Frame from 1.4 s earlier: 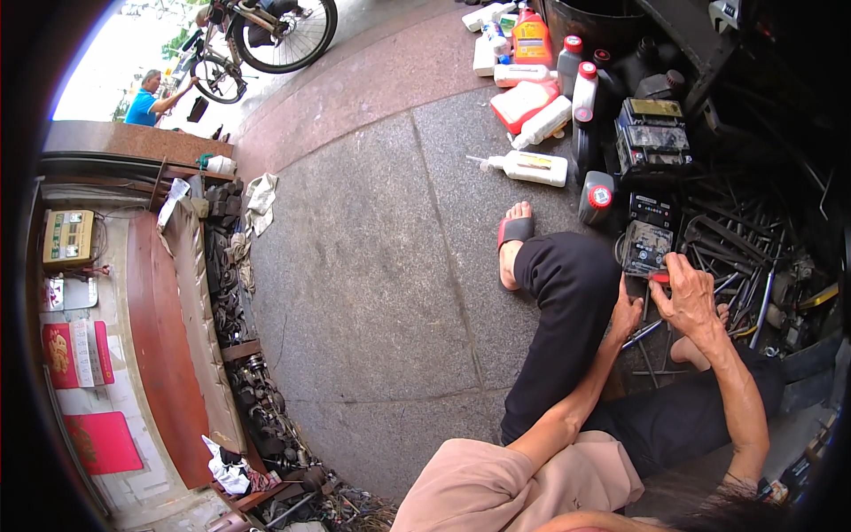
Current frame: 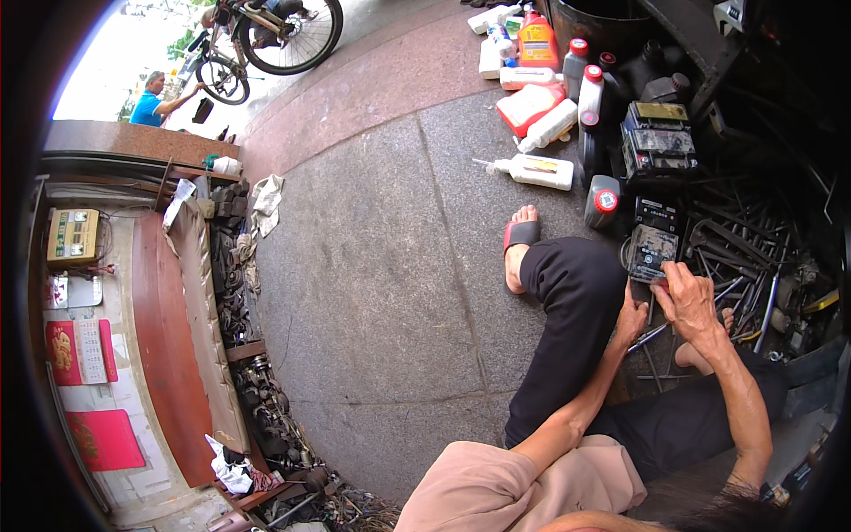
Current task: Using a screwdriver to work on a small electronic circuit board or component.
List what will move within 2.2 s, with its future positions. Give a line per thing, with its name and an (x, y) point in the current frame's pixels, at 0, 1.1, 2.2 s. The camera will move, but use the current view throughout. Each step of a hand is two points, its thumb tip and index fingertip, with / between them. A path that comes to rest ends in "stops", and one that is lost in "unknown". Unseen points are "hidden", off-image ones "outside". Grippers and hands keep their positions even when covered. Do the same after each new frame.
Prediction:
red-handled screwdriver: (661, 282) (643, 286) (650, 285)
right hand: (663, 292)/(666, 270) (651, 294)/(645, 271) (661, 293)/(651, 269)

